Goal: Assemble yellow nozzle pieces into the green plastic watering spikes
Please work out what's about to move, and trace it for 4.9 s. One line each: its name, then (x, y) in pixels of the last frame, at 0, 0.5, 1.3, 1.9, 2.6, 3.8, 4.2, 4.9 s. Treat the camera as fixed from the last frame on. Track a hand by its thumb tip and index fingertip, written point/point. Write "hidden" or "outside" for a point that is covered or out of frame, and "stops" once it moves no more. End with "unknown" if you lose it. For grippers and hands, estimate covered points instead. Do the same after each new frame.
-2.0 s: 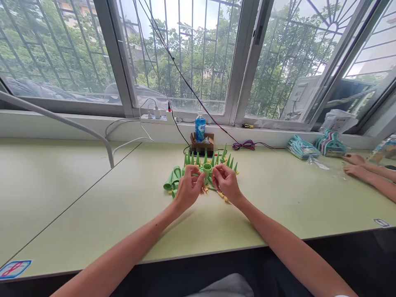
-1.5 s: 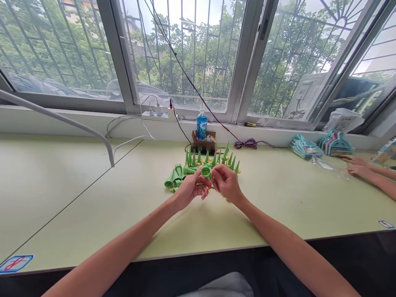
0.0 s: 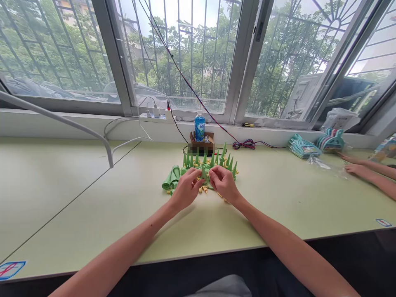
green plastic watering spike: (205, 173) (206, 174) (209, 183) (204, 176) stops
left hand: (207, 179)/(207, 179) (204, 170)/(205, 185) (208, 180)/(203, 187) (208, 181)/(204, 178) (206, 180)/(206, 177) (204, 171)/(203, 182) (208, 176)/(205, 185) (206, 182)/(206, 182)

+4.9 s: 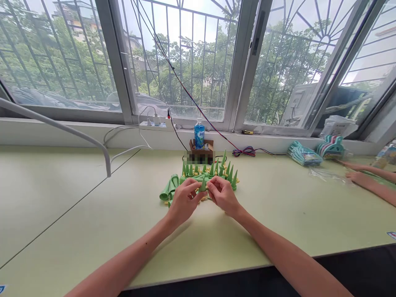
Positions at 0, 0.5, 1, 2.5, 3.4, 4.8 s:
left hand: (206, 191)/(206, 191) (205, 189)/(201, 186) (205, 182)/(208, 197) (205, 191)/(207, 182) (202, 179)/(203, 192) (208, 191)/(210, 184)

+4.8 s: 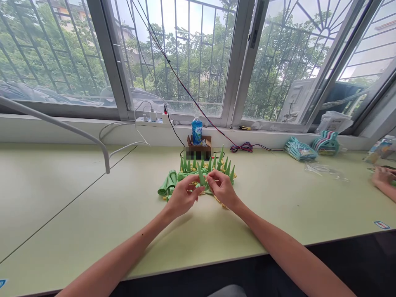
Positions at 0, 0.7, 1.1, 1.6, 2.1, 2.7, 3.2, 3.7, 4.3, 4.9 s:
green plastic watering spike: (202, 179) (204, 176) (203, 179) (204, 180) (206, 189) (201, 181) (202, 183) (202, 180) (203, 184) (204, 183)
left hand: (206, 187)/(207, 180) (203, 181)/(199, 180) (202, 176)/(206, 193) (203, 177)/(206, 193) (207, 185)/(199, 192) (204, 186)/(205, 181) (203, 186)/(205, 181) (205, 184)/(201, 179) (203, 177)/(205, 188) (206, 182)/(199, 189)

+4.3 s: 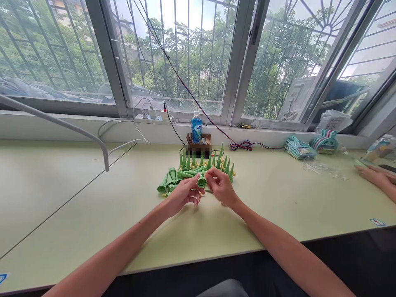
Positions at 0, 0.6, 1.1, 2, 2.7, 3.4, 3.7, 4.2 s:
left hand: (202, 175)/(204, 185) (205, 180)/(199, 187) (206, 183)/(197, 187) (207, 184)/(207, 180) (200, 173)/(205, 182) (204, 181)/(207, 177) (206, 185)/(207, 176) (202, 186)/(205, 175)

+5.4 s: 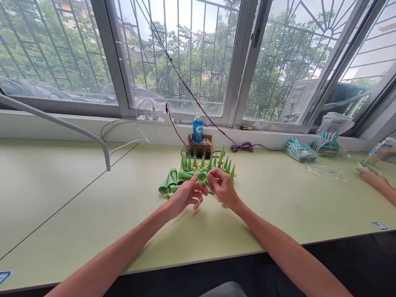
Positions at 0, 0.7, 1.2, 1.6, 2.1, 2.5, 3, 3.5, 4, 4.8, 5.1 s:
green plastic watering spike: (202, 177) (204, 178) (203, 178) (203, 176) (203, 179) (204, 180) (206, 189) (205, 187) (203, 181) stops
left hand: (199, 173)/(207, 192) (207, 184)/(205, 183) (203, 185)/(207, 179) (204, 181)/(203, 175) (202, 173)/(205, 194) (204, 177)/(206, 192) (207, 185)/(199, 192) (209, 187)/(202, 190) (203, 184)/(206, 179) (201, 173)/(202, 192) (202, 173)/(207, 189)

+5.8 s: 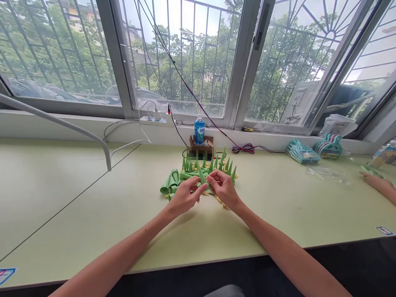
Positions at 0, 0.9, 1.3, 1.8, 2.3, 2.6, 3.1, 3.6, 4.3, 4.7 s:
green plastic watering spike: (203, 179) (204, 179) (207, 179) (205, 181) (206, 186) (207, 189) (204, 184) (204, 189) stops
left hand: (208, 186)/(203, 192) (206, 184)/(207, 181) (207, 180)/(206, 181) (205, 178)/(205, 184) (208, 183)/(205, 181) (209, 187)/(203, 183) (208, 187)/(205, 184) (207, 181)/(203, 183) (205, 180)/(201, 181) (204, 179)/(201, 182)

